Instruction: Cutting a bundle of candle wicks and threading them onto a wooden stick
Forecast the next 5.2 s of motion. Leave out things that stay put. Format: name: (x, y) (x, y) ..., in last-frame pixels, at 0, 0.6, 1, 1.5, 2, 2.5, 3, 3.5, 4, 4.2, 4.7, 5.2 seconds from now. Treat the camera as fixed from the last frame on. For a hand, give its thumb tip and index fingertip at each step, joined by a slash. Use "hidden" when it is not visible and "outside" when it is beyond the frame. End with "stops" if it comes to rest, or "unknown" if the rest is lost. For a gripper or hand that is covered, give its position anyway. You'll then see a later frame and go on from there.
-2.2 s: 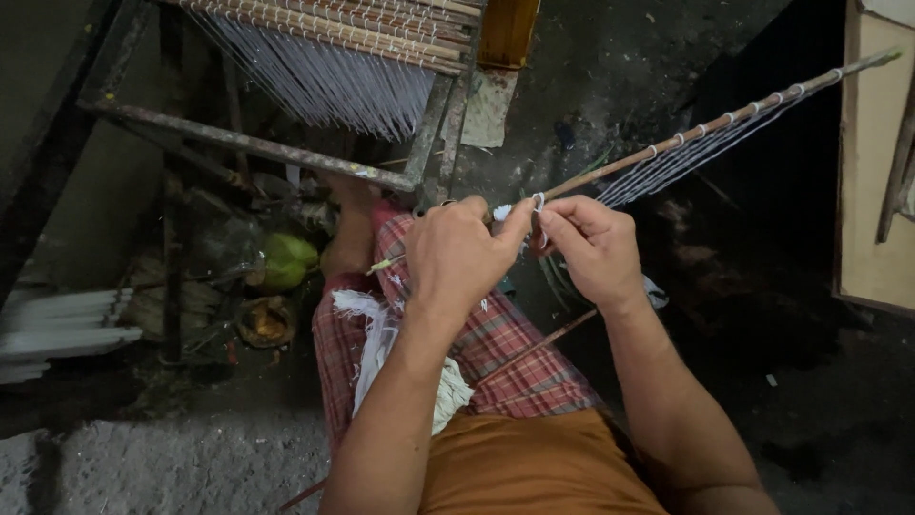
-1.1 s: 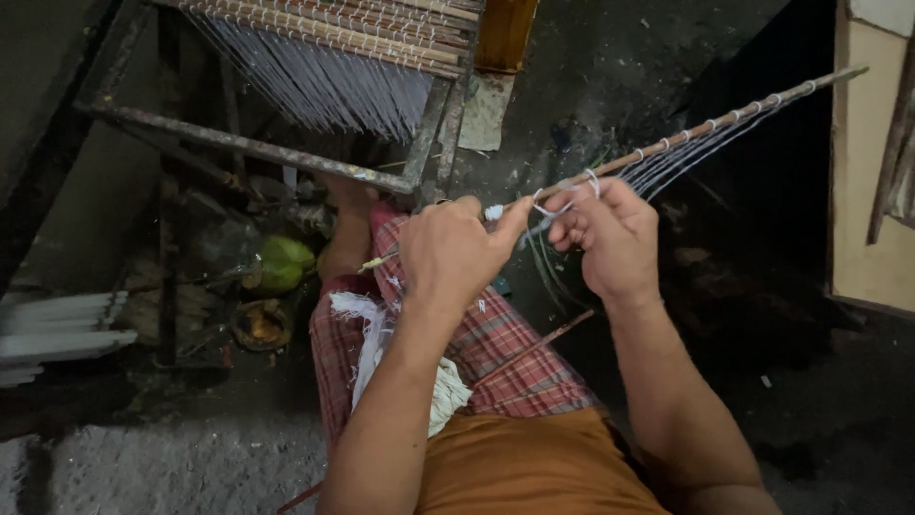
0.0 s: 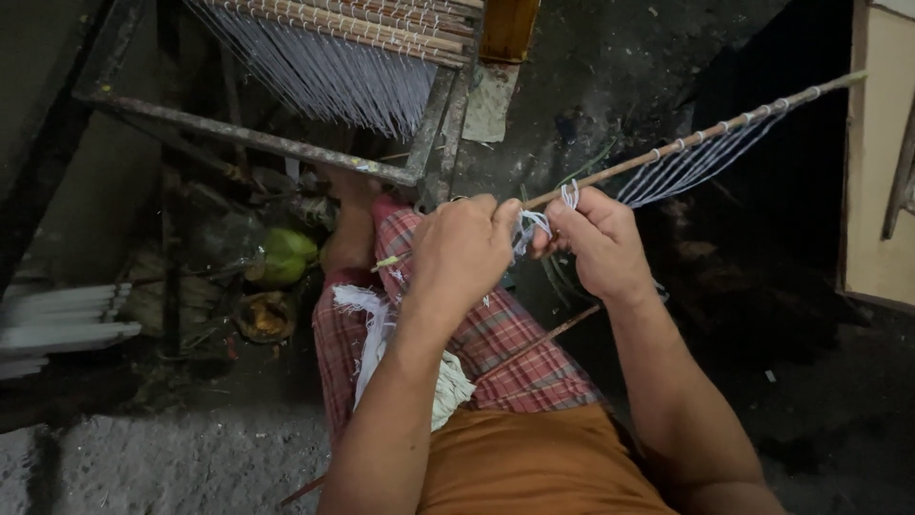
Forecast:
wooden stick strung with white wicks: (620, 167) (629, 167) (616, 164) (608, 170) (622, 175) (627, 179) (634, 176) (659, 118) (625, 120) (625, 127) (670, 121) (667, 125)
left hand: (511, 201)/(494, 238) (527, 205)/(491, 238) (522, 208)/(492, 233) (523, 206)/(482, 231) (528, 209)/(487, 233) (536, 207)/(494, 224) (539, 202)/(498, 217) (539, 169)/(490, 198) (528, 167)/(497, 177) (518, 177)/(495, 149) (500, 191)/(466, 204) (504, 200)/(463, 236)
right hand: (544, 206)/(539, 220) (550, 208)/(549, 211) (585, 190)/(577, 197) (590, 185)/(576, 191) (621, 200)/(593, 201) (665, 194)/(663, 201) (648, 194)/(639, 196) (616, 222)/(612, 239) (583, 236)/(579, 241) (587, 195)/(582, 198) (567, 152)/(557, 164) (534, 195)/(529, 191)

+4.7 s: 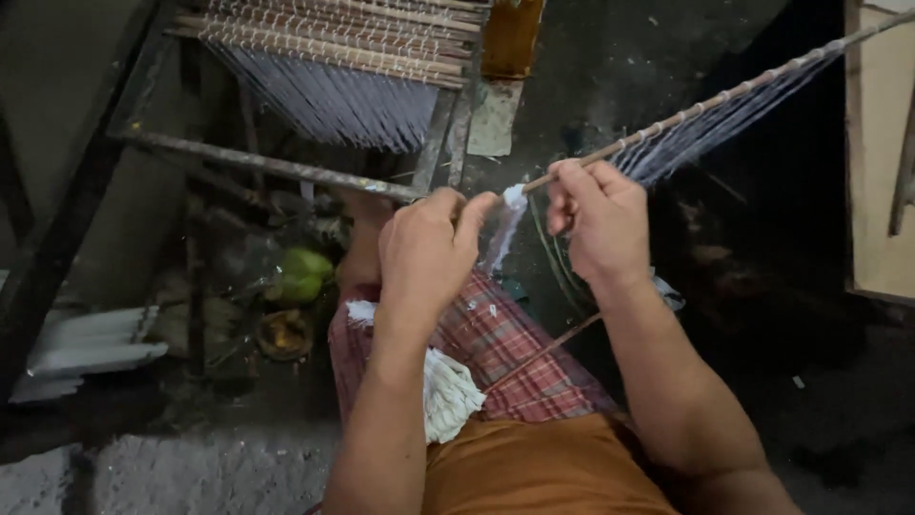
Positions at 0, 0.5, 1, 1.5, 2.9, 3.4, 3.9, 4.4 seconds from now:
wooden stick strung with white wicks: (658, 129) (655, 132) (653, 145) (651, 130) (641, 135) stops
left hand: (497, 203)/(467, 216) (501, 212)/(465, 247) (513, 210)/(466, 238) (514, 207)/(468, 241) stops
right hand: (561, 163)/(553, 175) (533, 206)/(527, 201) (534, 202)/(532, 205) (521, 219)/(523, 215) (541, 201)/(530, 213) (527, 224)/(524, 225) (530, 215)/(526, 223) (538, 203)/(530, 212)

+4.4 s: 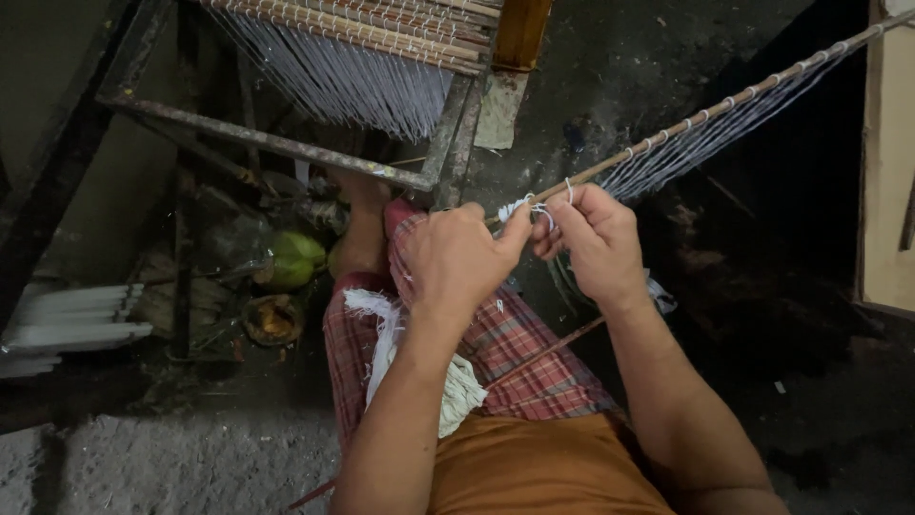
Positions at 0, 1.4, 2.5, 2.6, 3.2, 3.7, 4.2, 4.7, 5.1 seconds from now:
wooden stick strung with white wicks: (665, 134) (656, 146) (678, 158) (677, 158) (673, 151) (682, 108) (683, 123) (666, 130) (661, 133)
left hand: (525, 210)/(481, 237) (522, 211)/(488, 240) (519, 219)/(499, 219) (517, 219)/(500, 217) (517, 212)/(487, 232) (515, 192)/(486, 217) (522, 201)/(493, 226) (514, 206)/(488, 229) (511, 207)/(486, 231)
right hand: (555, 199)/(545, 207) (569, 199)/(564, 196) (617, 196)/(602, 201) (627, 199)/(612, 212) (644, 188)/(632, 189) (589, 251)/(593, 268) (582, 210)/(581, 211) (595, 184)/(583, 190) (593, 181)/(585, 182)

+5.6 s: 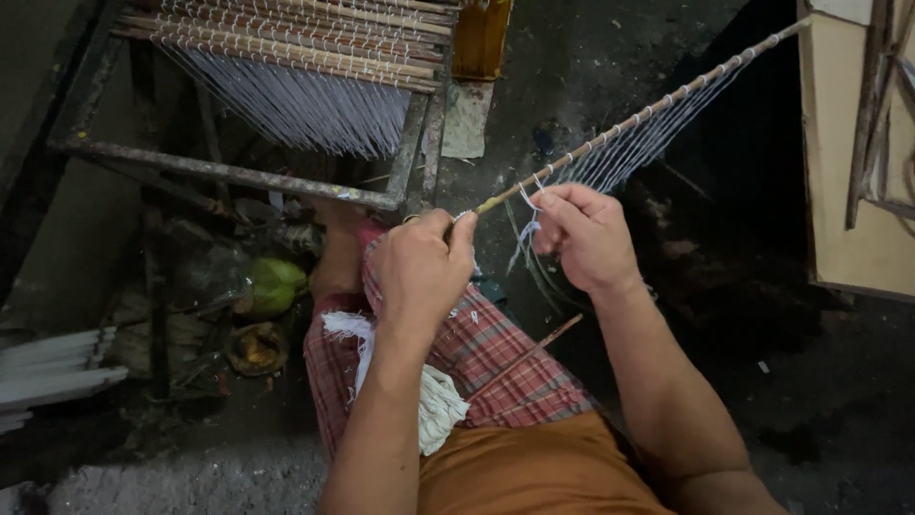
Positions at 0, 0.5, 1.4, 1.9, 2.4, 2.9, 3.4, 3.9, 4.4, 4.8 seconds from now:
wooden stick strung with white wicks: (608, 136) (619, 119) (629, 124) (630, 124) (606, 114) (614, 120) (596, 121) (602, 125) stops
left hand: (476, 219)/(454, 242) (475, 206)/(462, 221) (469, 219)/(484, 215) (474, 219)/(468, 241) (468, 211)/(463, 237) (465, 224)/(476, 213) (468, 230)/(493, 201) (467, 232)/(479, 219) (468, 234)/(492, 208) (470, 234)/(492, 211)
right hand: (543, 195)/(534, 193) (525, 279)/(524, 280) (519, 184)/(515, 188) (522, 186)/(515, 182) (507, 212)/(502, 210) (523, 186)/(525, 210) (512, 214)/(507, 210) (513, 216)/(508, 217) (528, 203)/(520, 207) (527, 206)/(520, 213)

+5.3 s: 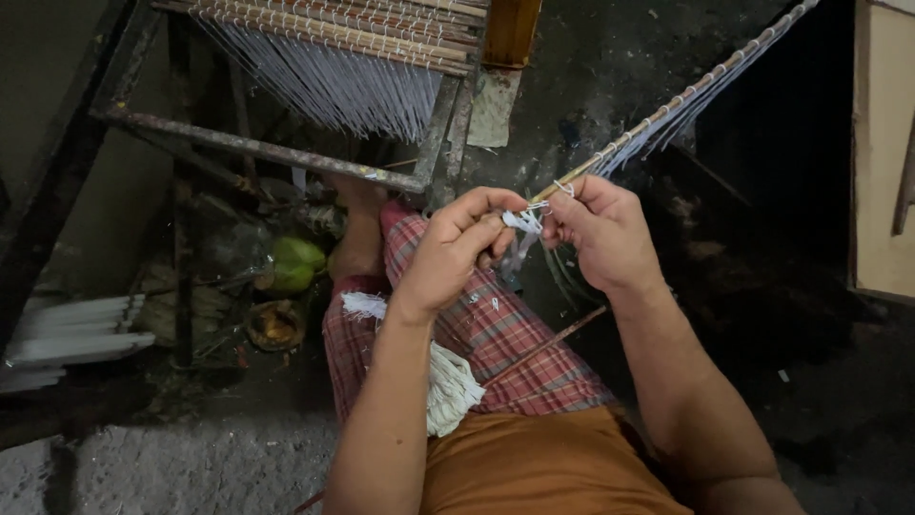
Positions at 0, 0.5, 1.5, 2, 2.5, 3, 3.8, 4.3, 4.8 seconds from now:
wooden stick strung with white wicks: (646, 122) (660, 112) (681, 138) (675, 126) (669, 118) (673, 122) (668, 124) (670, 124) (656, 124)
right hand: (551, 197)/(553, 201) (597, 169)/(589, 176) (545, 262)/(548, 277) (563, 296)/(569, 288) (558, 222)/(561, 173) (539, 217)/(532, 219) (544, 223)/(540, 221) (568, 205)/(555, 213) (547, 224)/(541, 223)

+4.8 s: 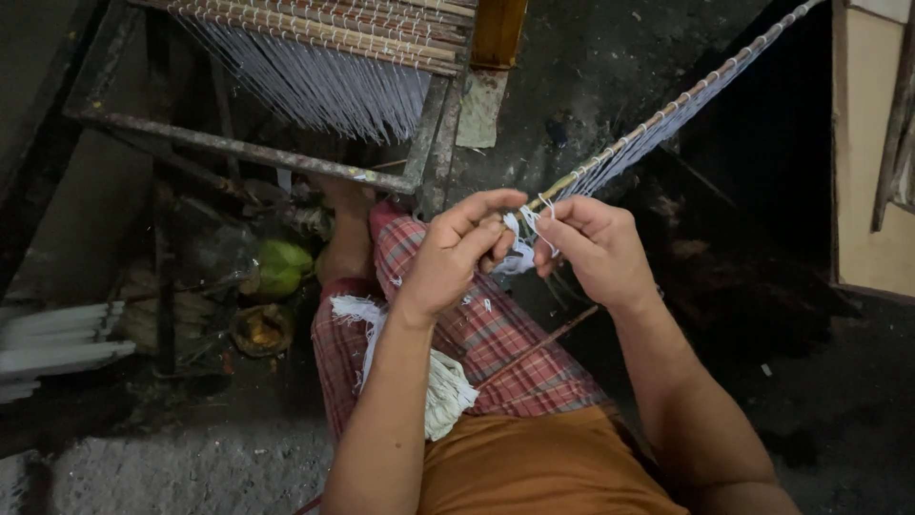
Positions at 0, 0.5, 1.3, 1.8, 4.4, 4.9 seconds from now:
wooden stick strung with white wicks: (648, 123) (647, 124) (660, 124) (652, 104) outside outside
left hand: (501, 225)/(522, 194) (500, 227)/(518, 208) (503, 228)/(527, 201) (486, 215)/(501, 197) outside (36, 75)/outside
right hand: (539, 224)/(533, 223) (561, 200)/(554, 205) (564, 200)/(555, 206) (542, 230)/(536, 248) unknown

